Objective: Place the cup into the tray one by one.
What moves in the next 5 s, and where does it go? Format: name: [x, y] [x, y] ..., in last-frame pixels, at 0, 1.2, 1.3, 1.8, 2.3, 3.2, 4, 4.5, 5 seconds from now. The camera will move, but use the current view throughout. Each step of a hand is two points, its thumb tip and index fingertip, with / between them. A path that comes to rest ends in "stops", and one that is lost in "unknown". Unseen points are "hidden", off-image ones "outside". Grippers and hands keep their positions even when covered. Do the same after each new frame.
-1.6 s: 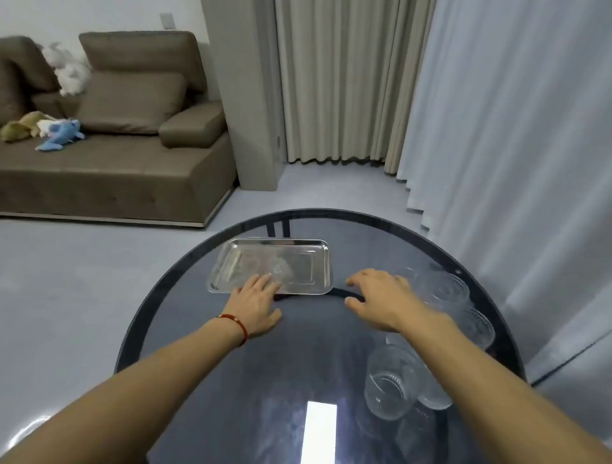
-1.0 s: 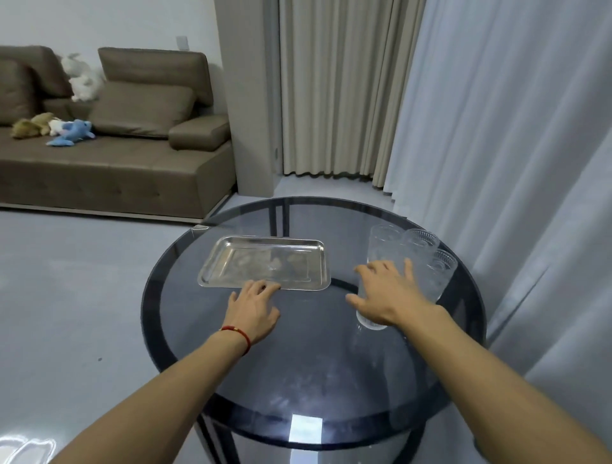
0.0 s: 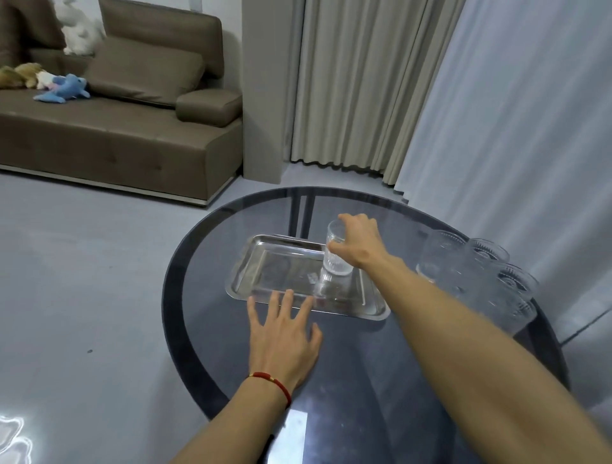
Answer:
clear ribbed glass cup: [503, 312] [344, 241] [313, 231] [302, 243] stops
clear ribbed glass cup: [459, 280] [459, 280] [459, 280] [459, 280] [459, 280] [335, 252] [264, 241] [270, 239] [270, 239]
clear ribbed glass cup: [510, 288] [510, 288] [510, 288] [510, 288] [510, 288] [510, 288] [510, 288] [503, 294] [490, 292]
left hand: [312, 320]/[309, 293] [333, 329]/[312, 300] [333, 329]/[309, 300] [330, 329]/[309, 306] [330, 330]/[311, 311] [331, 330]/[311, 310] [326, 330]/[313, 307] [358, 339]/[355, 316] [363, 342]/[363, 311]
right hand: [334, 244]/[342, 217] [339, 233]/[365, 204] [303, 226]/[328, 198] [290, 238]/[312, 221] [447, 280]/[470, 275] [326, 246]/[343, 225] [257, 230]/[272, 218] [479, 317]/[502, 305] [472, 292]/[520, 297]

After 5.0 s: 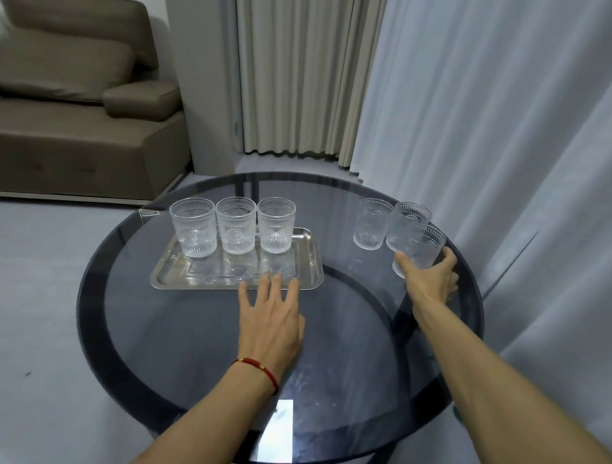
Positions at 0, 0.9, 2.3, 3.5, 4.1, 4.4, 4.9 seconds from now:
clear ribbed glass cup: [419, 251] [258, 254] [198, 254] stops
clear ribbed glass cup: [371, 224] [371, 224] [362, 242] [245, 251] stops
clear ribbed glass cup: [405, 226] [405, 226] [405, 226] [405, 226] [405, 226] [396, 228] [314, 237]
left hand: [293, 312]/[292, 283] [279, 283]/[241, 242] [249, 292]/[248, 287] [254, 304]/[257, 291] [267, 298]/[266, 292] [266, 298]/[264, 288] [264, 300]/[256, 279]
right hand: [397, 252]/[441, 251] [244, 275]/[267, 232] [352, 232]/[366, 231] [318, 227]/[330, 222] [378, 226]/[428, 230] [375, 229]/[409, 230] [298, 250]/[325, 225]

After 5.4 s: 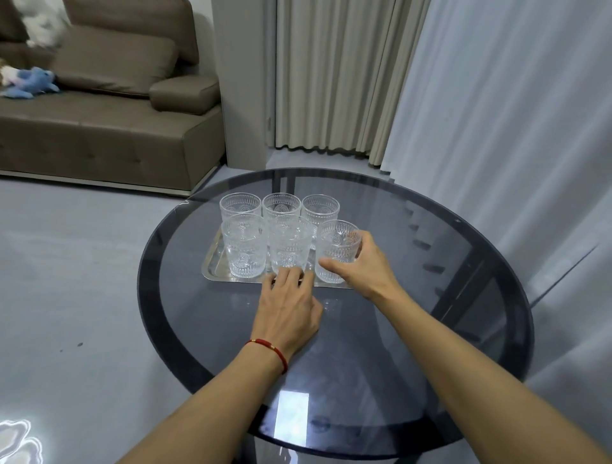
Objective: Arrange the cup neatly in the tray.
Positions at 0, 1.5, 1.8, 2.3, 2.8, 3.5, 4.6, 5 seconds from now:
clear ribbed glass cup: [319, 216] [319, 216] [318, 219] [334, 221] [336, 221] hidden [333, 218] [333, 218]
clear ribbed glass cup: [289, 246] [289, 246] [289, 246] [289, 246] [289, 246] [291, 244] [301, 252] [301, 252]
left hand: [311, 298]/[311, 283] [329, 304]/[324, 283] [328, 302]/[323, 285] [328, 301]/[323, 286] [327, 302]/[323, 286] [309, 303]/[305, 289] [279, 300]/[286, 285] [274, 301]/[285, 285]
right hand: [320, 260]/[345, 235] [326, 215]/[343, 184] [309, 216]/[313, 184] [327, 217]/[329, 196] [327, 213]/[331, 198] [278, 240]/[293, 209] [319, 209]/[321, 199] [274, 208]/[275, 184]

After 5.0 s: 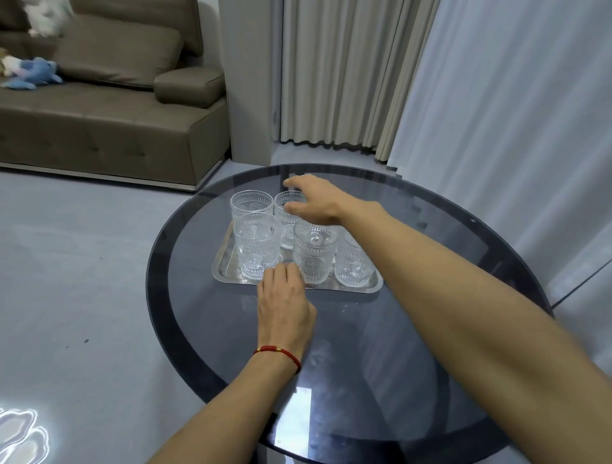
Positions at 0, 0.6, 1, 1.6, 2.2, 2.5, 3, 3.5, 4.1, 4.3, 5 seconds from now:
clear ribbed glass cup: [291, 216] [308, 217] stops
clear ribbed glass cup: [252, 212] [252, 212] [252, 212] [252, 212] [252, 212] [252, 212] [251, 216] [263, 213] [273, 215] stops
left hand: [288, 304]/[299, 288] [290, 301]/[300, 286] [290, 300]/[300, 287] [289, 299]/[299, 283] [304, 316]/[305, 306] [291, 314]/[291, 296] [256, 306]/[253, 286] stops
right hand: [287, 207]/[288, 181] [300, 195]/[300, 197] [308, 186]/[305, 196] [273, 196]/[266, 189] [235, 239]/[255, 205] [244, 237]/[263, 211] [257, 191]/[267, 183] [248, 211]/[245, 191] [258, 189]/[256, 194] [266, 188]/[263, 183] [272, 198]/[287, 179]

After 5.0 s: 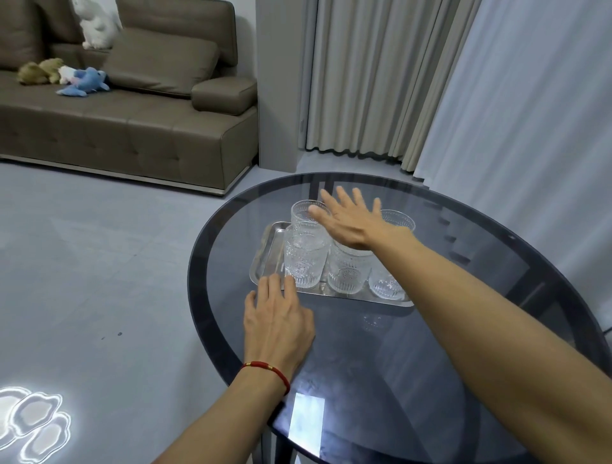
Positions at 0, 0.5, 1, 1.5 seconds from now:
steel tray: [335, 267] [335, 267] [332, 252] [324, 214]
clear ribbed glass cup: [395, 230] [395, 230] [391, 223] [373, 190]
clear ribbed glass cup: [352, 227] [352, 227] [352, 219] [342, 186]
clear ribbed glass cup: [309, 223] [309, 223] [312, 213] [310, 182]
clear ribbed glass cup: [306, 256] [306, 256] [302, 240] [300, 201]
clear ribbed glass cup: [349, 263] [349, 263] [343, 246] [332, 207]
clear ribbed glass cup: [390, 275] [390, 275] [390, 254] [369, 212]
left hand: [295, 309]/[291, 293] [292, 312]/[288, 297] [298, 300]/[293, 272] [297, 239]/[289, 233]
right hand: [312, 207]/[324, 189] [436, 243]/[429, 246] [387, 286]/[402, 277] [370, 238]/[389, 226]

